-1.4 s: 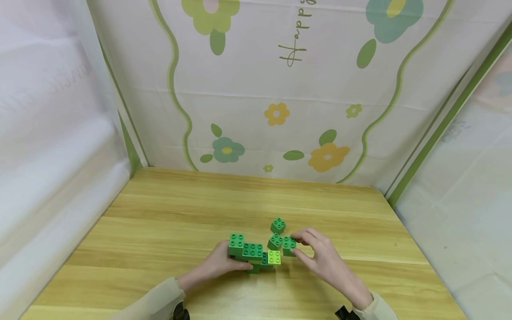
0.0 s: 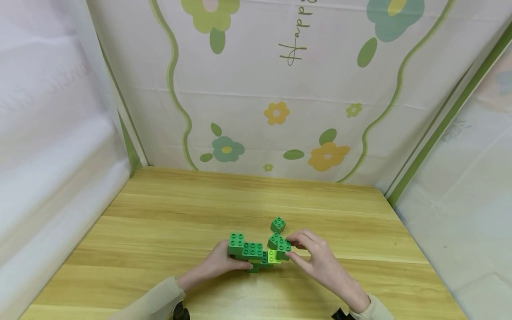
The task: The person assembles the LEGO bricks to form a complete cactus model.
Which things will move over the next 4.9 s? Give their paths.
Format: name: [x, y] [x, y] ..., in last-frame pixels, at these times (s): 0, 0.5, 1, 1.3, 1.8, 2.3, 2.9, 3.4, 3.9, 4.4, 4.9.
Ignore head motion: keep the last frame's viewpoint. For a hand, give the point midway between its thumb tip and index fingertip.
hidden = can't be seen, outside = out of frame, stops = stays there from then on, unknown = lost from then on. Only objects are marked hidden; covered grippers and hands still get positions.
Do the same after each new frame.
right hand: [286, 251] [285, 252] [284, 253] [284, 254] [284, 255] [282, 255] [282, 256] [283, 254] [284, 253] [288, 244] [292, 233]

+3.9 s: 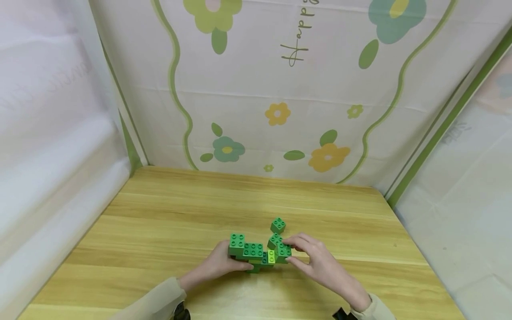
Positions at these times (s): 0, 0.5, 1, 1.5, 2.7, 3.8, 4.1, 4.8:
right hand: [284, 254] [288, 245] [292, 234] [289, 229] [281, 227] stops

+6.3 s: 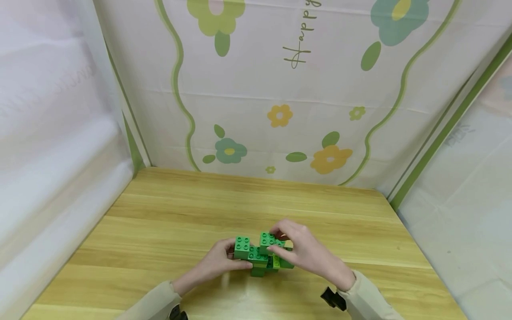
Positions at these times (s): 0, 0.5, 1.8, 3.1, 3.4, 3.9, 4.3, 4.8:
right hand: [268, 245] [266, 249] [262, 254] [261, 253] [266, 245] [281, 229] [282, 236] [282, 241]

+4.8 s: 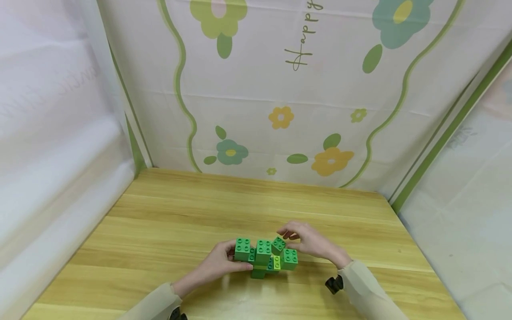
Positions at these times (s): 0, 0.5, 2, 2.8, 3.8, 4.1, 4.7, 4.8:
green square LEGO brick: [278, 245] [278, 245] [277, 245] [279, 236] [279, 227] [278, 227] [274, 231] [273, 232]
right hand: [283, 243] [281, 244] [280, 246] [281, 236] [281, 229] [280, 228] [277, 233] [275, 234]

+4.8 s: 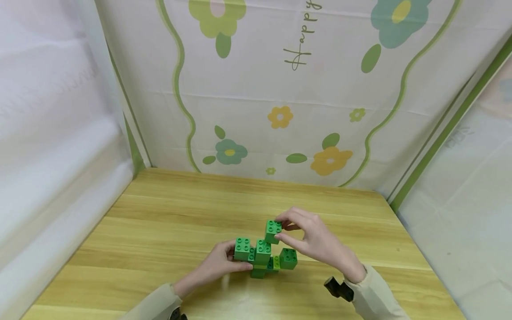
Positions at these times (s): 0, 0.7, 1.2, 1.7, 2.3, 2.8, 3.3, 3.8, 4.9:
green square LEGO brick: [273, 232] [267, 238] stops
right hand: [275, 233] [269, 239] [267, 241] [267, 244] [266, 245] [266, 246] [266, 246] [266, 246] [286, 254]

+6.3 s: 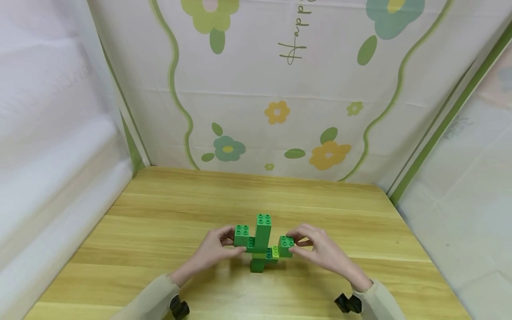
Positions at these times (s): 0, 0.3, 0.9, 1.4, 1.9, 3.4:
green LEGO cactus model: [260, 250] [260, 245] [261, 238] [260, 236] [259, 236] hidden
green square LEGO brick: [286, 246] [285, 241] [284, 235] [283, 233] [280, 234] hidden
green square LEGO brick: [262, 241] [262, 233] [262, 223] [261, 221] [260, 221] hidden
green square LEGO brick: [263, 225] [264, 217] [264, 208] [263, 206] [261, 208] hidden
left hand: [244, 245] [245, 240] [246, 230] stops
right hand: [287, 246] [287, 240] [286, 231] [285, 229] [282, 231] unknown

